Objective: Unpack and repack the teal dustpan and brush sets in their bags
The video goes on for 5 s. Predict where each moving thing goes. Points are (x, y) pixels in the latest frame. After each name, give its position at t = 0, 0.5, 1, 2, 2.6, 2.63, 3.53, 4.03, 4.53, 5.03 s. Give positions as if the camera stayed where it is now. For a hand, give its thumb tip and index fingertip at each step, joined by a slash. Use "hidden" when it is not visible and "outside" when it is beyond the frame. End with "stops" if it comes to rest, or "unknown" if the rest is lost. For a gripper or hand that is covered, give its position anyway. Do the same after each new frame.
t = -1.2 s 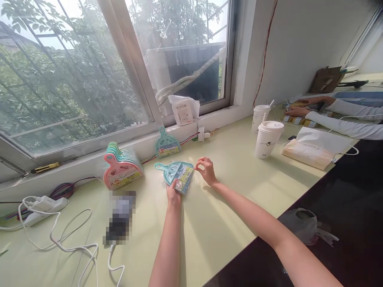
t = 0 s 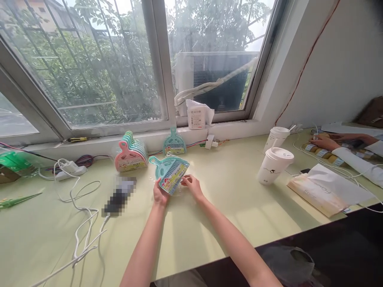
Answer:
teal dustpan: (171, 171) (179, 168) (174, 178) (176, 179) (180, 178) (180, 178) (170, 181) (175, 186) (173, 188) (176, 193)
teal hand brush: (171, 172) (180, 169) (175, 179) (175, 181) (178, 185) (177, 185) (203, 184) (204, 183) (206, 189) (190, 190)
clear plastic bag: (169, 173) (178, 166) (168, 172) (111, 194) stops
colorful paper label card: (175, 178) (184, 173) (180, 183) (184, 190) (213, 162) stops
left hand: (163, 177)/(167, 172) (168, 176)/(168, 171) (153, 174)/(156, 173) (165, 175)/(166, 175) (169, 177)/(169, 170) (170, 178)/(169, 170) (156, 178)/(157, 173) (155, 179)/(158, 180) (160, 180)/(160, 182) (172, 186)/(170, 190)
right hand: (183, 177)/(183, 180) (192, 172)/(191, 171) (184, 180)/(185, 174) (187, 181)/(189, 184) (178, 174)/(178, 172) (177, 173)/(177, 173) (202, 171)/(202, 174) (210, 172)/(208, 173) (201, 179)/(205, 178) (186, 182)/(187, 182)

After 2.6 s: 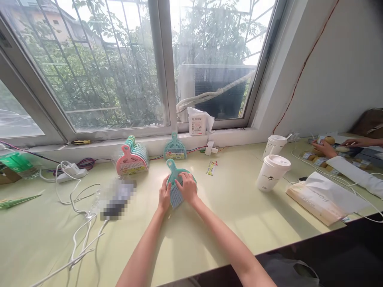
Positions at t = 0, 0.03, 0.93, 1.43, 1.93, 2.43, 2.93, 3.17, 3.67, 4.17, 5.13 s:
teal dustpan: (180, 182) (179, 182) (169, 185) (174, 191) (173, 192) (175, 197) (186, 192) (187, 192) (187, 190) (188, 197) (182, 193)
teal hand brush: (177, 189) (177, 189) (202, 189) (203, 188) (205, 194) (190, 195) (191, 198) (190, 198) (191, 196) (194, 199) (185, 197)
left hand: (169, 181)/(169, 174) (170, 181)/(169, 174) (156, 181)/(157, 177) (155, 183)/(157, 183) (159, 184)/(159, 186) (171, 190)/(170, 195) (171, 190)/(177, 185) (171, 188)/(177, 187) (172, 190)/(178, 187) (177, 194)/(176, 186) (168, 195)/(173, 192)
right hand: (178, 178)/(178, 177) (177, 177)/(177, 177) (201, 176)/(201, 179) (209, 177)/(207, 178) (200, 184)/(204, 183) (185, 186)/(187, 187) (183, 191)/(185, 190) (182, 191)/(184, 190) (183, 191)/(185, 190) (186, 195)/(187, 192) (176, 192)/(178, 192)

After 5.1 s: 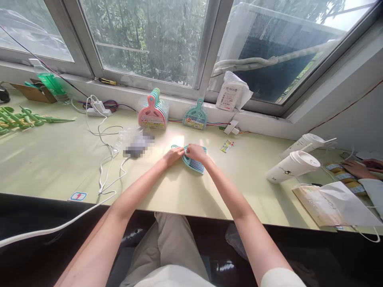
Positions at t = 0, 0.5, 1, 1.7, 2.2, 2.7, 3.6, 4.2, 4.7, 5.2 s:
teal dustpan: (193, 158) (190, 141) (180, 139) (184, 140) (190, 142) (190, 141) (191, 145) (194, 145) (192, 148) (195, 143)
teal hand brush: (194, 162) (191, 144) (181, 141) (185, 142) (191, 144) (191, 143) (192, 146) (196, 145) (193, 148) (196, 143)
clear plastic bag: (132, 140) (132, 140) (132, 140) (132, 140) (132, 140) (132, 140) (136, 138) (156, 132) (163, 132) (173, 129)
colorful paper label card: (227, 146) (227, 144) (201, 149) (211, 145) (192, 151) (194, 148) (195, 148) (200, 147) (196, 151) (199, 146)
left hand: (180, 155)/(185, 154) (186, 144)/(184, 142) (170, 138)/(172, 137) (179, 141)/(178, 140) (188, 145)/(184, 142) (188, 149)/(186, 142) (136, 140)/(136, 141) (163, 137)/(165, 136) (172, 140)/(178, 138) (174, 135)/(169, 133)
right hand: (187, 155)/(189, 156) (214, 144)/(217, 140) (208, 154)/(204, 152) (216, 148)/(214, 143) (190, 153)/(192, 144) (197, 148)/(211, 142) (196, 151)/(196, 149) (200, 149)/(199, 146) (196, 151)/(197, 150) (199, 149)/(200, 147)

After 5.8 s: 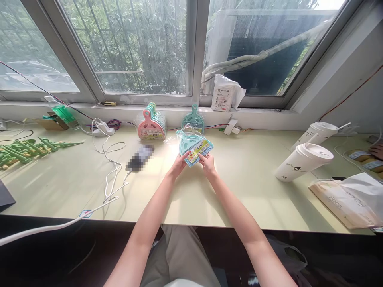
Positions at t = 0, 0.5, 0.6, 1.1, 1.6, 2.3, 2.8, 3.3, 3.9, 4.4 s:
teal dustpan: (194, 147) (199, 142) (194, 143) (193, 145) (195, 145) (186, 149) (192, 152) (193, 154) (196, 145) (196, 137)
teal hand brush: (194, 147) (199, 143) (195, 144) (194, 146) (196, 145) (187, 151) (193, 153) (193, 156) (196, 146) (196, 138)
clear plastic bag: (189, 140) (197, 140) (194, 140) (193, 147) (195, 149) (186, 154) (192, 156) (193, 158) (196, 147) (196, 138)
colorful paper label card: (199, 151) (202, 147) (199, 150) (197, 152) (199, 151) (188, 155) (194, 158) (195, 160) (196, 152) (195, 144)
left hand: (190, 152)/(192, 147) (192, 153)/(197, 148) (189, 151)/(192, 145) (191, 152)/(190, 147) (190, 151)/(190, 147) (179, 154)/(180, 150) (188, 158)/(188, 154) (187, 156)/(181, 147) (186, 155)/(190, 155) (185, 144)/(185, 141)
right hand: (198, 153)/(201, 152) (201, 151)/(204, 149) (198, 153)/(202, 150) (197, 154)/(201, 150) (199, 153)/(202, 149) (200, 157)/(199, 156) (206, 152)/(205, 154) (204, 157)/(203, 153) (206, 153)/(206, 151) (206, 145)/(206, 146)

